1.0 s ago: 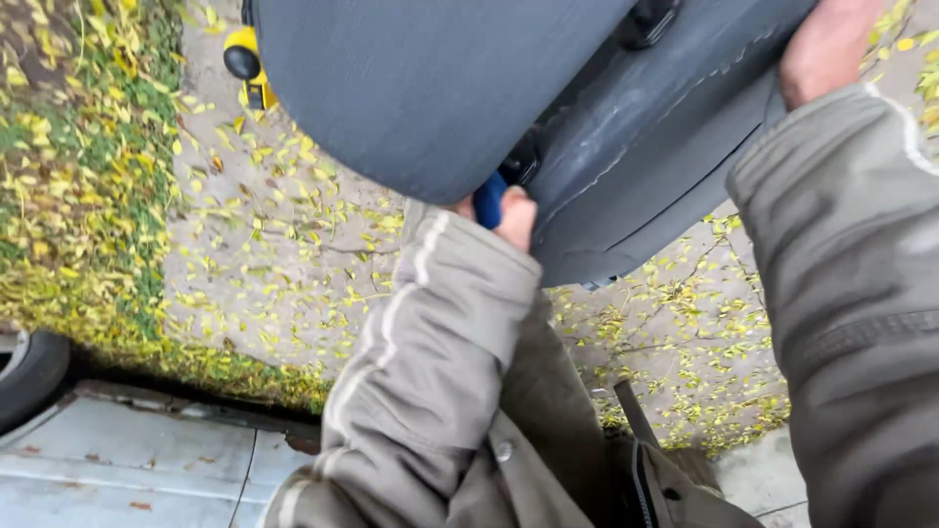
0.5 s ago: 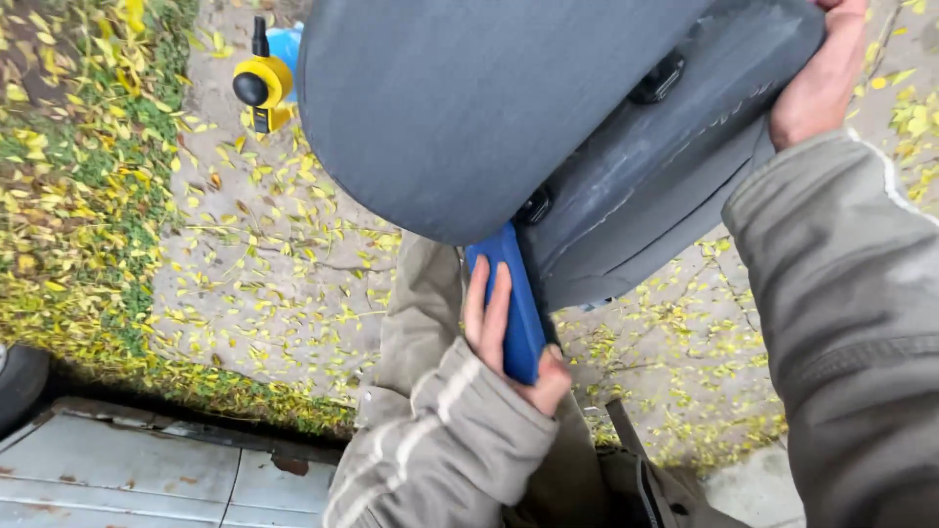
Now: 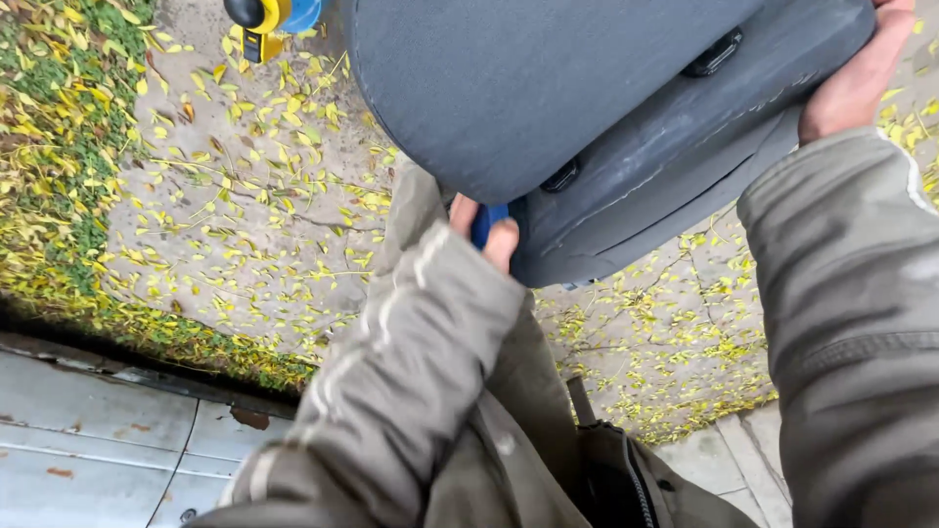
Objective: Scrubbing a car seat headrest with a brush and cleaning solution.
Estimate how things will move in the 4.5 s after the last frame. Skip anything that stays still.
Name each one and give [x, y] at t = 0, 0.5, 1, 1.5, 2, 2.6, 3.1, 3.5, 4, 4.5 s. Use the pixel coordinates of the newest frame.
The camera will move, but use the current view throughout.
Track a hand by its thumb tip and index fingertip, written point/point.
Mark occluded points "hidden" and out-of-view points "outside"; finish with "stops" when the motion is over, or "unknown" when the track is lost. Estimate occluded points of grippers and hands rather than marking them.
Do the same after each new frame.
blue scrub brush: [489, 220] [492, 203] [558, 216] [598, 138] [630, 180] [699, 151] [789, 57] [812, 14] [842, 92] [401, 355]
gray car seat with headrest: [624, 117] [581, 85] [581, 105] [596, 114] [592, 115] [606, 94] [625, 102] [618, 108] [590, 109] [626, 127]
left hand: [511, 250]/[476, 189] [560, 268]/[501, 189] [598, 313]/[589, 215] [630, 197]/[589, 120] [675, 197]/[649, 108] [730, 242]/[733, 130] [834, 91]/outside [827, 113]/outside [796, 215]/[853, 108] [429, 407]/[403, 335]
right hand: [893, 20]/[849, 23] outside outside [872, 27]/[840, 10] [865, 28]/[834, 8] [871, 21]/outside [871, 16]/outside [865, 23]/outside [853, 49]/[840, 24] [564, 336]/[548, 314]

